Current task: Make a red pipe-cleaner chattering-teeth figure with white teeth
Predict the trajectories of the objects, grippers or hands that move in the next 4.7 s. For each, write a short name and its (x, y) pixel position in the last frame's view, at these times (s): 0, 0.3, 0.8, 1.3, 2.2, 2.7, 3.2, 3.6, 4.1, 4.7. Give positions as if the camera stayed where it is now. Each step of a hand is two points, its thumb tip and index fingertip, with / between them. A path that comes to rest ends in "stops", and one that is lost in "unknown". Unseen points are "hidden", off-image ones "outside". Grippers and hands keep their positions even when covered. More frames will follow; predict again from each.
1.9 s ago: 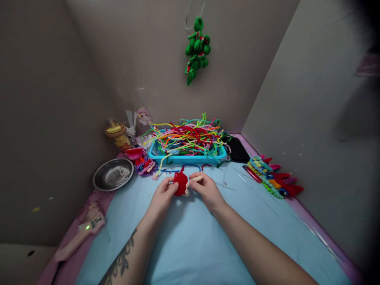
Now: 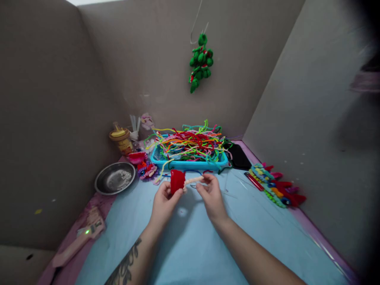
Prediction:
red pipe-cleaner disc with white teeth: (178, 181) (184, 184) (185, 184) (181, 193) (179, 195) (179, 194) (182, 190) (181, 190) (181, 187) (182, 187)
left hand: (183, 190)/(178, 189) (189, 193)/(181, 193) (183, 190)/(184, 191) (191, 201)/(187, 189) (191, 200)/(187, 196) (189, 197)/(187, 196) (179, 184)/(182, 185) (184, 189)/(181, 187) stops
right hand: (196, 184)/(201, 176) (191, 185)/(195, 185) (193, 184)/(195, 184) (188, 190)/(191, 191) (187, 193)/(190, 192) (187, 192)/(190, 191) (189, 188)/(192, 190) stops

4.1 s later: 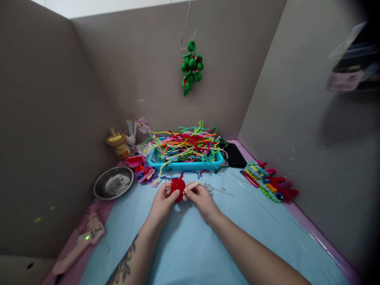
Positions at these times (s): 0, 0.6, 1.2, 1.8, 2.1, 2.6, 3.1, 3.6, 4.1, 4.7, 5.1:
right hand: (186, 189)/(188, 194) (185, 190)/(188, 193) (186, 188)/(189, 193) (186, 188)/(189, 193) (187, 187)/(189, 190) (184, 191)/(185, 191) (184, 189)/(186, 195) (184, 188)/(188, 192) (185, 189)/(190, 192) (192, 183)/(193, 181) (192, 182)/(192, 182)

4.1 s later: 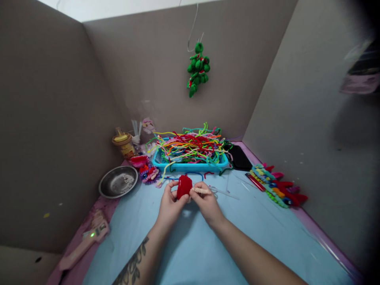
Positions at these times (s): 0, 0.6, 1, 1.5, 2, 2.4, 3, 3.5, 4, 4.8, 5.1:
red pipe-cleaner disc with white teeth: (185, 186) (186, 186) (186, 191) (182, 188) (183, 188) (185, 191) (186, 196) (185, 195) (184, 187) (177, 184) (184, 186)
left hand: (190, 194)/(179, 184) (192, 194)/(185, 185) (187, 190)/(187, 190) (183, 187)/(181, 185) (188, 191)/(183, 188) (187, 191)/(184, 188) (187, 191)/(186, 191) (187, 191)/(186, 190) (186, 192)/(183, 185) (177, 187)/(178, 179) (175, 184)/(183, 180)
right hand: (190, 190)/(195, 193) (197, 184)/(198, 182) (197, 183)/(196, 184) (190, 191)/(191, 189) (192, 190)/(192, 193) (193, 187)/(193, 186) (191, 193)/(193, 195) (193, 190)/(192, 189) (200, 182)/(197, 180) (190, 191)/(193, 179) (188, 195)/(190, 178)

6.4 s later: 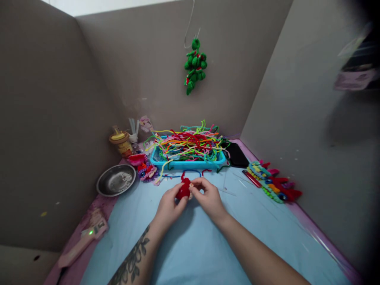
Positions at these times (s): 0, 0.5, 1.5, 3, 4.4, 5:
red pipe-cleaner disc with white teeth: (185, 189) (183, 188) (180, 187) (184, 186) (176, 183) (182, 190)
left hand: (187, 199)/(188, 185) (187, 197)/(190, 188) (187, 198)/(192, 193) (184, 194)/(176, 172) (174, 184)/(169, 175) (182, 191)/(177, 176)
right hand: (191, 186)/(190, 185) (190, 189)/(187, 187) (189, 189)/(189, 192) (179, 198)/(176, 193) (191, 186)/(194, 182) (192, 184)/(192, 184)

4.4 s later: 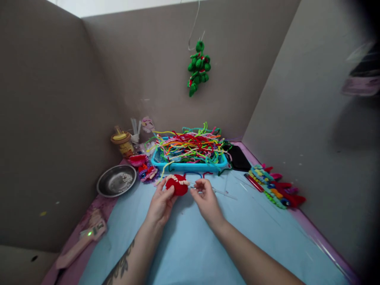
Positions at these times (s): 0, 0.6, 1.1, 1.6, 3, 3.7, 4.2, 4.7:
red pipe-cleaner disc with white teeth: (177, 185) (183, 193) (183, 193) (183, 194) (180, 189) (177, 189) (176, 189) (179, 188)
left hand: (175, 186)/(170, 177) (183, 194)/(178, 179) (181, 194)/(179, 179) (185, 197)/(180, 179) (187, 194)/(171, 177) (172, 186)/(173, 178) (169, 185)/(169, 177) (173, 186)/(172, 177)
right hand: (192, 189)/(195, 184) (193, 186)/(193, 186) (194, 186)/(191, 186) (192, 190)/(188, 190) (188, 193)/(190, 188) (186, 192)/(187, 193) (188, 189)/(190, 191) (186, 193)/(186, 193)

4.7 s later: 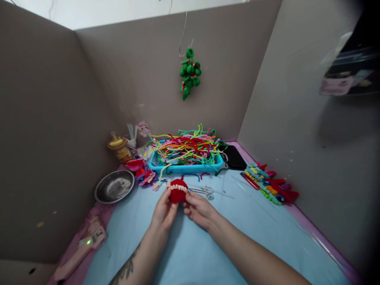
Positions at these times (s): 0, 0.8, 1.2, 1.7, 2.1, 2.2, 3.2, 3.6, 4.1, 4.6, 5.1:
red pipe-cleaner disc with white teeth: (178, 191) (177, 190) (177, 189) (183, 188) (182, 192) (180, 194) (172, 202) stops
long white pipe cleaner: hidden hidden hidden hidden hidden hidden hidden hidden hidden (209, 94) (206, 102)
left hand: (171, 189)/(170, 180) (172, 188)/(171, 181) (174, 190)/(170, 181) (183, 193)/(175, 182) (180, 200)/(166, 174) (179, 203)/(167, 175) (148, 184)/(148, 179) (150, 183)/(152, 185) (139, 185)/(141, 185) (145, 183)/(146, 185) (141, 185)/(142, 185)
right hand: (184, 195)/(184, 195) (184, 198)/(184, 194) (187, 194)/(190, 186) (190, 190)/(191, 182) (191, 193)/(189, 183) (190, 195)/(188, 184) (193, 189)/(195, 183) (203, 155)/(202, 152) (186, 148)/(184, 149) (200, 102)/(203, 98) (204, 110)/(207, 107)

